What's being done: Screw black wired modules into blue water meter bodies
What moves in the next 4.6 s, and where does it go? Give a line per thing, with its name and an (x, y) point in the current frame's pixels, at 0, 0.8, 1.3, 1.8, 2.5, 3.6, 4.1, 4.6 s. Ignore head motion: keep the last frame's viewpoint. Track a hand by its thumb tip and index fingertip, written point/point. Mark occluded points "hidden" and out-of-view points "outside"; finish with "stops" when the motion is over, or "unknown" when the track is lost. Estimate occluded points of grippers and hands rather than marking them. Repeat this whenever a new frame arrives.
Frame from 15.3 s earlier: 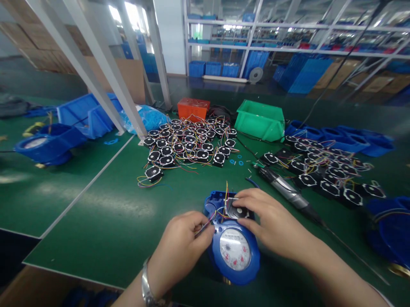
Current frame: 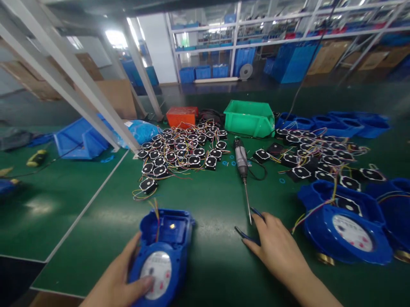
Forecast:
blue-handled cutting pliers: (251, 229) hidden hidden (265, 222) (292, 220) (239, 206) (238, 203) hidden
blue water meter housing: (163, 247) (238, 246) (239, 246) (239, 246) (239, 246) (242, 249) stops
water meter core with white dial: (156, 274) (241, 270) (243, 273) (243, 273) (243, 273) (245, 276) stops
black wired module: (148, 185) (148, 185) (148, 185) (147, 186) (149, 196) stops
left hand: (148, 273)/(143, 233) (224, 242)/(206, 200) (174, 202)/(164, 187) (142, 194)/(137, 189) (145, 198)/(138, 193) (236, 253)/(226, 209) (235, 252)/(227, 208) unknown
right hand: (248, 238)/(252, 215) (263, 248)/(261, 221) (263, 244)/(255, 220) (264, 247)/(258, 218) (297, 227)/(311, 184) (241, 221)/(240, 184) (247, 215)/(246, 179) (261, 232)/(260, 206)

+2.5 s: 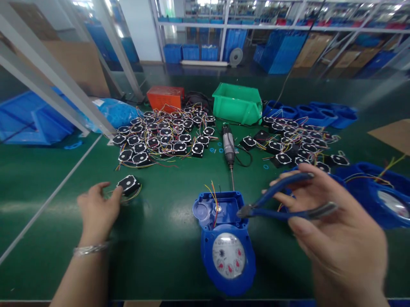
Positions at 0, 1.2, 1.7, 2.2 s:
blue-handled cutting pliers: (282, 203) (228, 191) (227, 188) hidden
left hand: (124, 188)/(116, 182) (223, 237)/(214, 195) (222, 236)/(214, 194) unknown
right hand: (287, 210)/(303, 166) (230, 206)/(229, 169) (236, 200)/(236, 163) (246, 214)/(246, 191)

